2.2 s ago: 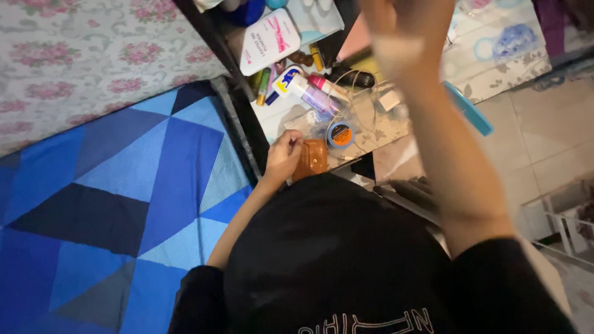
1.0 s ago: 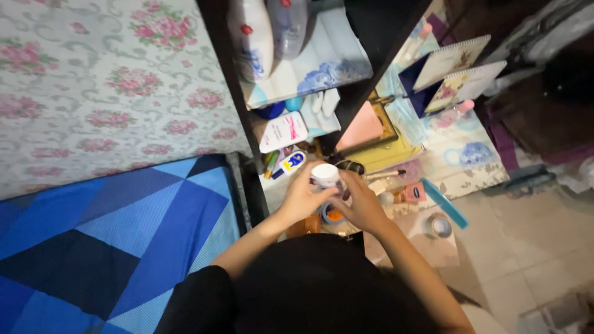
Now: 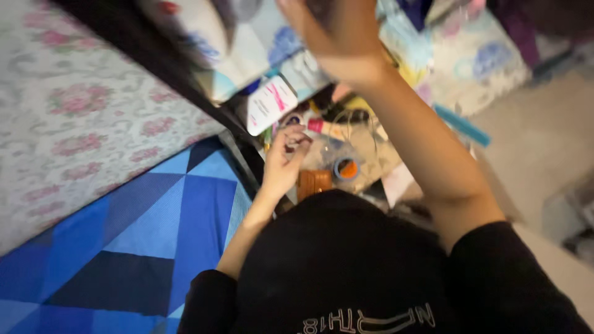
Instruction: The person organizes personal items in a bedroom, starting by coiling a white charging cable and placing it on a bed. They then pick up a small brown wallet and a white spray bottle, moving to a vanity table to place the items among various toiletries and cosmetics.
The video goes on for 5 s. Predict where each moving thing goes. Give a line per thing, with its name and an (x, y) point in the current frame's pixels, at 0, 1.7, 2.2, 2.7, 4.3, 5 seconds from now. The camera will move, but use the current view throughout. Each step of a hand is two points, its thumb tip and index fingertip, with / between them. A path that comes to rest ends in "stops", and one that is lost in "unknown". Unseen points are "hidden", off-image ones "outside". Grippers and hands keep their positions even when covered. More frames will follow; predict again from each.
small black bottle: (353, 117) (398, 7) hidden hidden hidden hidden
left hand: (305, 145)/(302, 131) (333, 157)/(331, 152) (319, 171)/(318, 166) (316, 142)/(319, 134) unknown

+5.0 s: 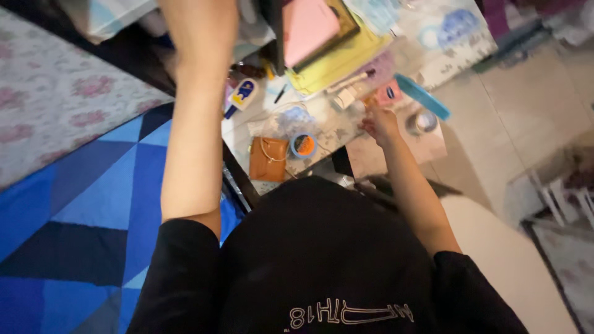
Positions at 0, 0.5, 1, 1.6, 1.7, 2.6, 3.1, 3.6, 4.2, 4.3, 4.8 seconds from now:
pink Vaseline lotion bottle: (382, 96) (382, 95) (373, 83) (345, 42) (308, 30) (229, 27) stops
blue comb: (422, 97) (422, 97) (422, 97) (422, 97) (422, 97) (422, 97) (422, 97) (422, 97) (404, 145) (396, 133) (388, 136)
right hand: (373, 101)/(368, 110) (368, 102)/(371, 102) (366, 95)/(371, 98) (328, 71)/(335, 59) (292, 62)/(302, 42) (273, 81)/(279, 70) (368, 170)/(369, 172) (393, 150)/(404, 149) (391, 143)/(410, 131) (389, 146)/(405, 137) (392, 141)/(397, 139)

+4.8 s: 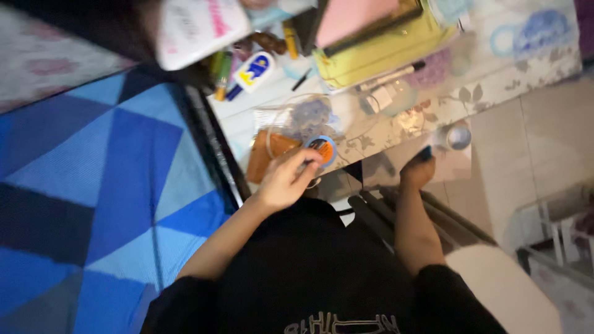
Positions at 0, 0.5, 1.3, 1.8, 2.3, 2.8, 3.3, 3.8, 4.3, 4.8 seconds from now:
blue comb: (424, 155) (419, 176) (350, 195) (394, 88) (369, 61) stops
left hand: (316, 164)/(318, 158) (275, 136)/(273, 124) (300, 166)/(302, 157) (280, 157)/(279, 150) (262, 165)/(262, 159) (258, 157)/(258, 149) (289, 145)/(290, 127) (339, 166)/(340, 165) (343, 163)/(342, 165) (345, 165)/(349, 168)
right hand: (420, 154)/(426, 152) (436, 172)/(443, 168) (392, 197)/(394, 186) (395, 107)/(391, 104) (365, 72)/(365, 72) (399, 40)/(401, 34) (395, 94)/(392, 96) (361, 173)/(361, 171) (354, 186)/(356, 182) (346, 184)/(353, 172)

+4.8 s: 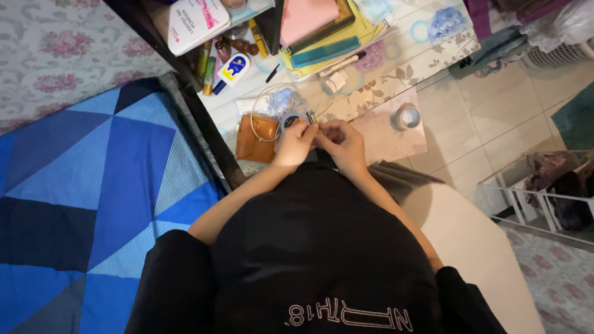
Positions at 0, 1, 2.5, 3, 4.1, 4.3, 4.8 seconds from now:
metal nail clipper: (312, 119) (307, 60) stops
white charging cable: (274, 108) (271, 103) (315, 117) (309, 139) (428, 169) (425, 145) (390, 140)
left hand: (316, 126)/(320, 131) (263, 141)/(255, 122) (287, 33)/(301, 22) (224, 66)/(230, 55) (372, 153)/(368, 169) (400, 126)/(410, 145) (383, 93)/(406, 83)
right hand: (318, 136)/(322, 126) (296, 109)/(300, 96) (361, 123)/(360, 131) (409, 157)/(411, 171) (460, 144)/(444, 149) (414, 146)/(405, 152) (369, 146)/(371, 131)

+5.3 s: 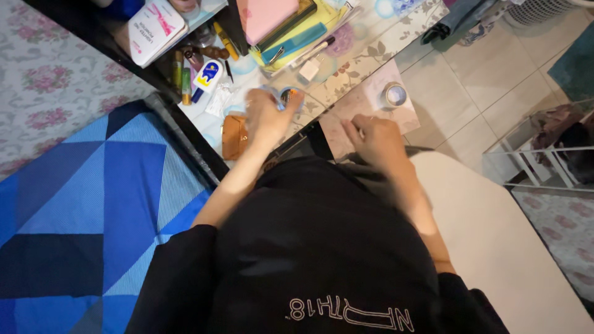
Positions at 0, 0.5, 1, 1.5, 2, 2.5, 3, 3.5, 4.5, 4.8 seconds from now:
white charging cable: (311, 104) (333, 135) (258, 87) (279, 101) (311, 134) (309, 144) (309, 143) (305, 138) (319, 118) (321, 116)
left hand: (296, 95)/(263, 93) (351, 155)/(352, 114) (255, 58)/(268, 82) (280, 72)/(279, 100) (324, 122)/(308, 124) (316, 133)/(315, 120) (320, 138)/(314, 140) (304, 127)/(312, 126) (320, 121)/(326, 108) (317, 115)/(320, 104)
right hand: (346, 124)/(357, 132) (340, 118)/(345, 131) (303, 140)/(291, 128) (338, 125)/(338, 122) (341, 129)/(348, 124) (336, 123)/(334, 123) (338, 129)/(335, 124) (317, 123)/(314, 128) (332, 125)/(337, 118) (331, 118)/(338, 114)

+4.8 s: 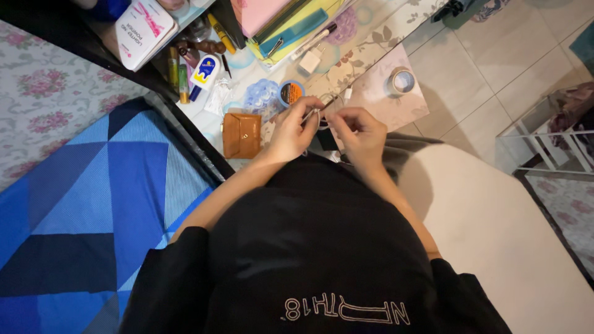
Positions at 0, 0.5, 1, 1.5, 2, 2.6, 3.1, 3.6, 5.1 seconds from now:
white charging cable: (320, 116) (319, 116) (314, 132) (317, 139) (313, 135) (272, 25) outside stops
white charger plug: (309, 62) (309, 62) (309, 62) (309, 62) (309, 62) (309, 62) (309, 62) (309, 62) (306, 34)
left hand: (317, 113)/(319, 102) (315, 112)/(311, 102) (314, 123)/(319, 115) (326, 132)/(326, 124) (295, 104)/(293, 97) (263, 116)/(263, 111) (263, 123)/(263, 119) (272, 115)/(273, 113) (269, 117)/(270, 114)
right hand: (331, 116)/(339, 111) (334, 120)/(332, 108) (331, 123)/(328, 109) (319, 150)/(328, 110) (325, 139)/(336, 130) (281, 48)/(287, 36) (296, 52)/(287, 2) (316, 75)/(333, 56) (323, 50)/(319, 37)

